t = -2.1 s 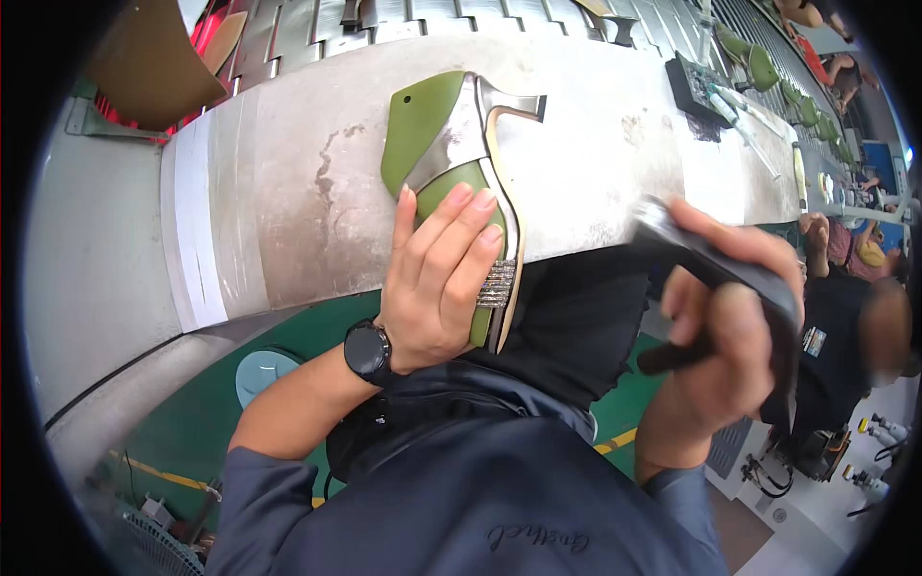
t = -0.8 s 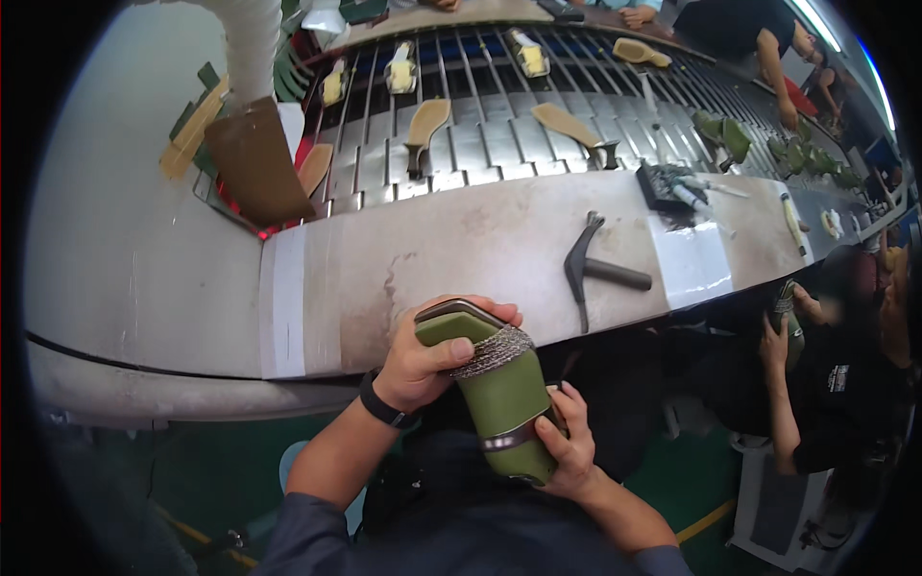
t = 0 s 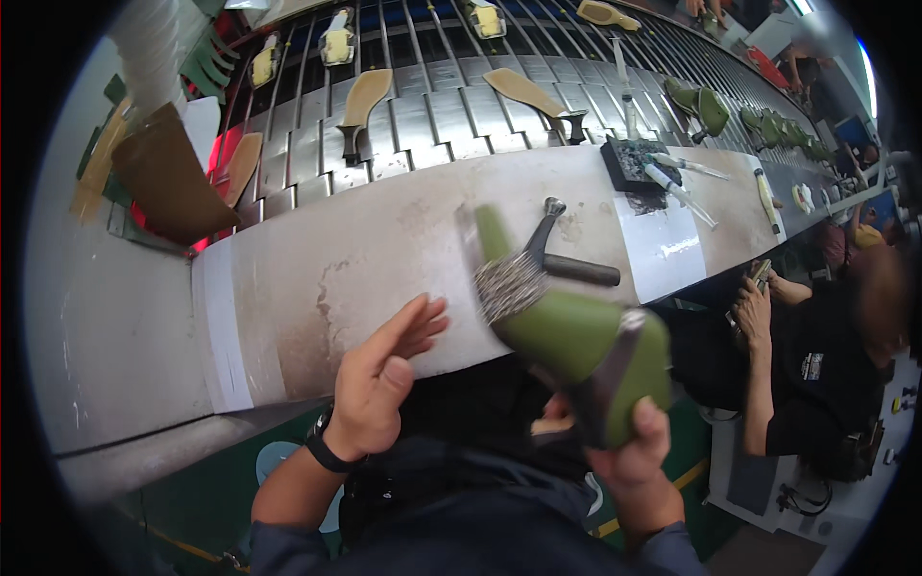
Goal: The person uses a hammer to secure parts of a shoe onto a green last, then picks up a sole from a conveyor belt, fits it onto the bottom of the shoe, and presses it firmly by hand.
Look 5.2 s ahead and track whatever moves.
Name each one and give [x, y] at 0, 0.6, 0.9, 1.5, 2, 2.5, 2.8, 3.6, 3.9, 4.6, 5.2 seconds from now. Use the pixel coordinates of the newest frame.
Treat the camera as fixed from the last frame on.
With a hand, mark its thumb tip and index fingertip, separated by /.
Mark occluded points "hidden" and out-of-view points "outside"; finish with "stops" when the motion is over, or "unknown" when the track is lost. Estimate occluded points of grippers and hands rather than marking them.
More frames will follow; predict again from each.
silver heeled sandal on green last: [573, 338] [694, 101] [708, 107] stops
tan sole with silver heel: [532, 98] [532, 98] [532, 98] [505, 83] [464, 209] [500, 195] [501, 194] [458, 219] [478, 225] [547, 358] [467, 350]
green last with silver sandal upper: [486, 17] [486, 17] [486, 17] [486, 17] [486, 17] [480, 6] [447, 61] [282, 328] [295, 246] [394, 292] [363, 334]
left hand: [407, 361]/[420, 293] [432, 365]/[427, 342] [428, 368]/[423, 346] [393, 313]/[389, 277] [483, 51]/[439, 29] [491, 19]/[457, 10] [436, 104]/[408, 65] [257, 340]/[221, 307] [258, 200]/[249, 146] [376, 206]/[398, 144] [327, 393]/[460, 220]
right hand: [648, 403]/[592, 340] [650, 74]/[653, 86] [629, 13]/[633, 13] [511, 100]/[499, 114] [504, 251]/[517, 252] [519, 242]/[534, 243] [500, 218]/[503, 230] [452, 218]/[472, 264] [504, 278]/[514, 252] [539, 362]/[515, 357] [469, 376]/[433, 367]

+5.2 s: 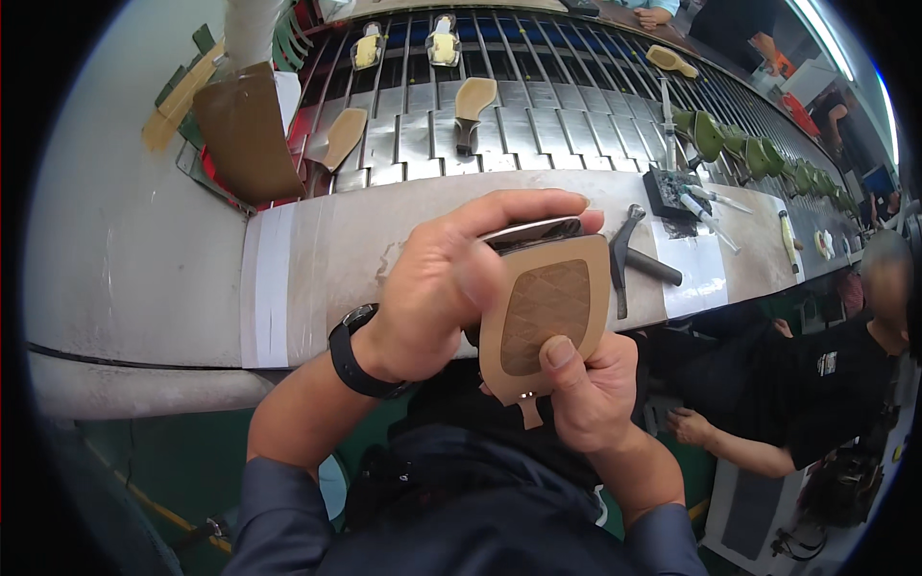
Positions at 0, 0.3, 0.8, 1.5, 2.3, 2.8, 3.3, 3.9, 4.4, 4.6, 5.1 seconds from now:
tan sole with silver heel: [540, 324] [531, 328] [528, 338] [545, 311] [548, 290] [475, 362] [436, 346] [506, 238] [462, 244] [459, 242] [575, 307]
green last with silver sandal upper: [519, 238] [510, 261] [514, 267] [495, 297] [494, 283] [470, 303] [456, 299] [467, 256] [496, 225] [497, 225] [527, 294]
left hand: [490, 272]/[568, 192] [553, 353]/[572, 210] [542, 296]/[575, 223] [506, 195]/[580, 200] [512, 228]/[551, 174] [447, 310]/[446, 281] [430, 270]/[424, 247] [502, 117]/[522, 108] [457, 125]/[490, 101] [447, 130]/[486, 103] [536, 163]/[588, 177]
right hand: [552, 337]/[505, 339] [532, 349]/[503, 351] [525, 354]/[499, 368] [556, 316]/[512, 328] [569, 279]/[532, 307] [483, 373]/[500, 378] [454, 369]/[466, 366] [516, 246]/[501, 269] [475, 268]/[471, 291] [472, 266]/[468, 290] [606, 274]/[599, 250]

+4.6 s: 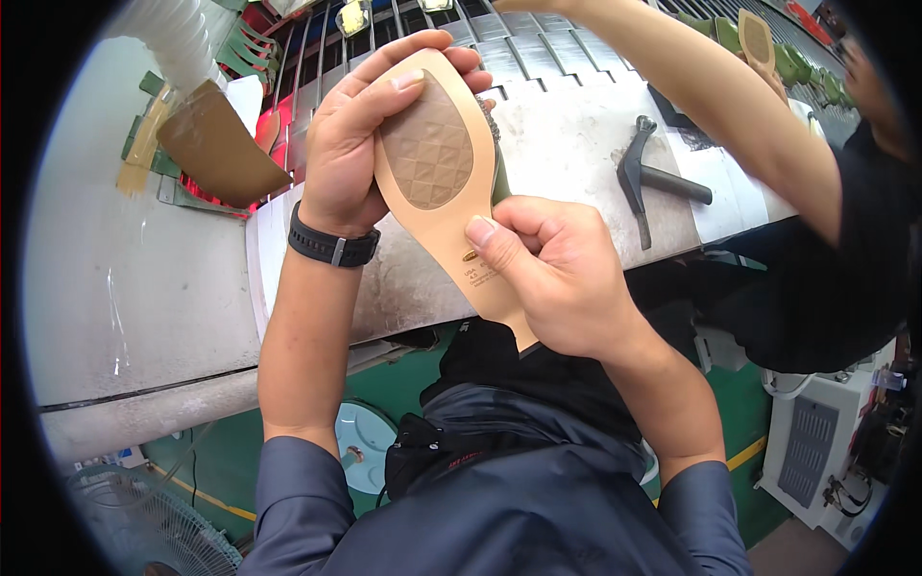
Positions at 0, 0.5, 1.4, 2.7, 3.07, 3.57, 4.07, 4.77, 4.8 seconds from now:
tan sole with silver heel: [452, 199] [605, 261] [492, 266] [504, 264] [559, 262] stops
green last with silver sandal upper: [493, 170] [542, 251] [459, 249] [473, 263] [521, 262] [515, 270] stops
left hand: [404, 73]/[450, 32] [509, 83]/[598, 92] [399, 121]/[511, 154] [465, 135]/[495, 148] [534, 109]/[556, 142] [539, 125]/[548, 151] [531, 127]/[548, 146] [545, 128]/[551, 145] [545, 128]/[550, 143]
right hand: [474, 224]/[477, 251] [639, 218]/[628, 183] [531, 241]/[488, 201] [543, 155]/[551, 183] [538, 168]/[589, 178] [537, 184]/[576, 170] [530, 209]/[536, 178] [537, 258]/[556, 191] [537, 264]/[558, 192]

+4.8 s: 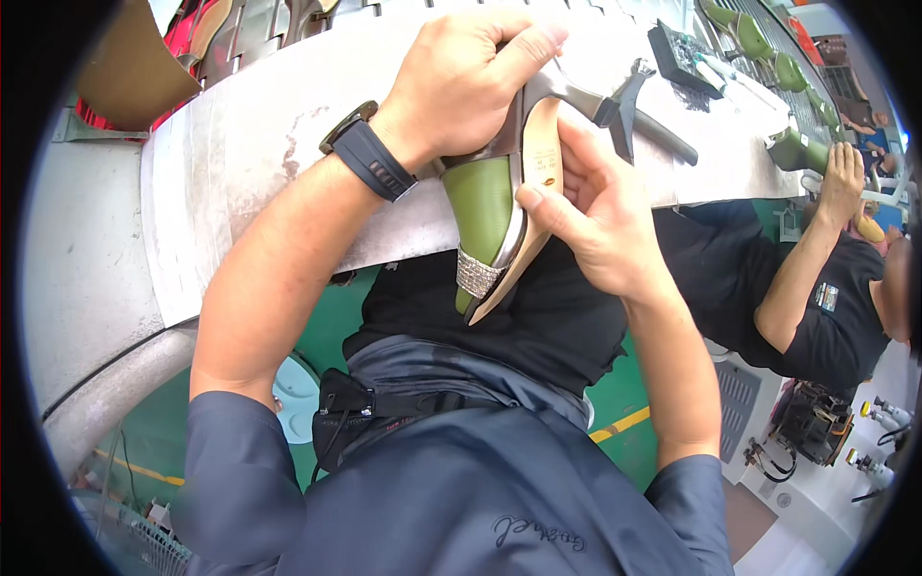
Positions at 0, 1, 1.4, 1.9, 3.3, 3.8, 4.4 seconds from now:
tan sole with silver heel: [537, 196] [495, 212] [511, 203] [561, 190] [562, 286] [575, 290] [493, 153]
green last with silver sandal upper: [486, 196] [487, 165] [475, 149] [529, 159] [505, 293] [517, 278] [466, 114]
left hand: [558, 32]/[548, 52] [476, 265]/[449, 150] [498, 235]/[492, 150] [505, 245]/[509, 141] [518, 334]/[497, 258] [530, 315]/[493, 226] [464, 179]/[481, 64]
right hand: [516, 189]/[540, 110] [518, 215]/[525, 123] [506, 207]/[510, 128] [565, 245]/[560, 230] [526, 339]/[495, 310] [524, 349]/[489, 280] [537, 141]/[549, 45]

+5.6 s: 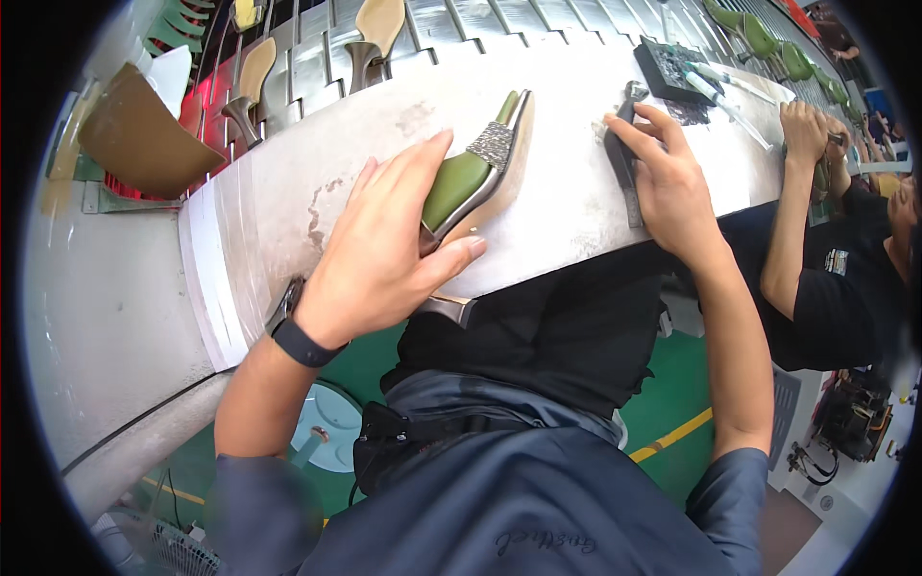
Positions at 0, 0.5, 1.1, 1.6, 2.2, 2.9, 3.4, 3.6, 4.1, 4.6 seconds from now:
black cobbler's hammer: [628, 147] [643, 198] [614, 177] [604, 103] [592, 168] [541, 293] [494, 352] [525, 301] [607, 132] [591, 50]
tan sole with silver heel: [483, 209] [499, 189] [503, 173] [498, 184] [489, 205] [465, 231] [462, 229] [470, 212] [486, 204] [483, 197]
green last with silver sandal upper: [451, 194] [463, 192] [479, 183] [479, 181] [475, 189] [443, 208] [447, 202] [437, 195] [461, 195] [460, 192]
left hand: [458, 236]/[448, 126] [484, 227]/[495, 107] [472, 238]/[502, 113] [466, 247]/[488, 109] [481, 238]/[477, 102] [424, 189]/[442, 150] [432, 195]/[440, 156] [440, 183]/[439, 140] [488, 206]/[476, 94] [480, 214]/[473, 100]
right hand: [644, 154]/[621, 113] [608, 168]/[587, 151] [580, 178]/[567, 149] [559, 120]/[548, 108] [541, 207]/[534, 161] [499, 274]/[506, 223] [458, 332]/[443, 286] [470, 303]/[459, 253] [552, 143]/[541, 110] [546, 65]/[533, 58]

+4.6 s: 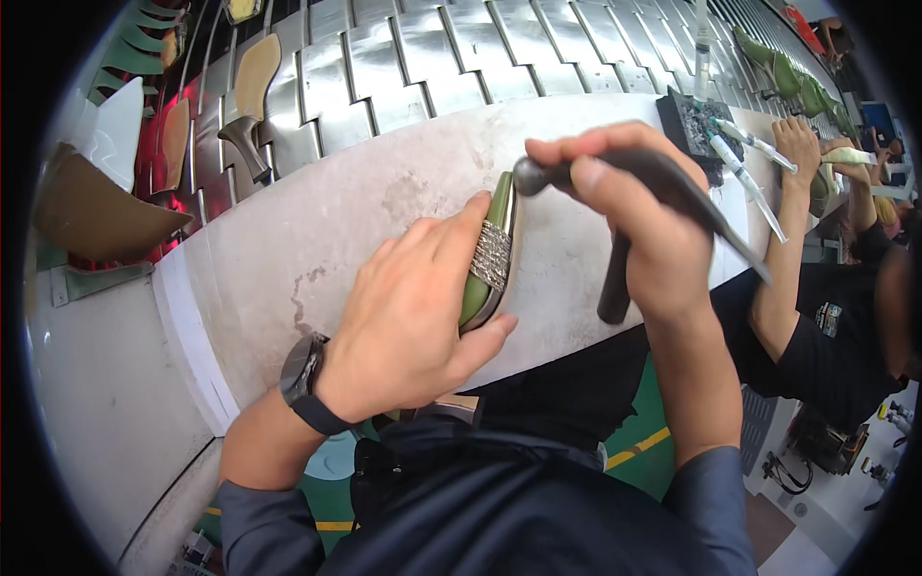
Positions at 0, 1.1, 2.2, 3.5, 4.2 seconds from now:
black cobbler's hammer: [648, 180] [771, 575] [577, 403] [601, 396] [560, 305]
tan sole with silver heel: [497, 302] [567, 409] [467, 332] [474, 316] [495, 325]
green last with silver sandal upper: [473, 295] [462, 382] [414, 332] [421, 314] [441, 321]
left hand: [491, 311]/[489, 187] [566, 377]/[653, 330] [486, 400]/[466, 380] [467, 393]/[465, 378] [489, 427]/[487, 402]
right hand: [583, 165]/[566, 147] outside/[742, 489] [568, 404]/[537, 374] [547, 398]/[540, 369] [526, 304]/[515, 273]

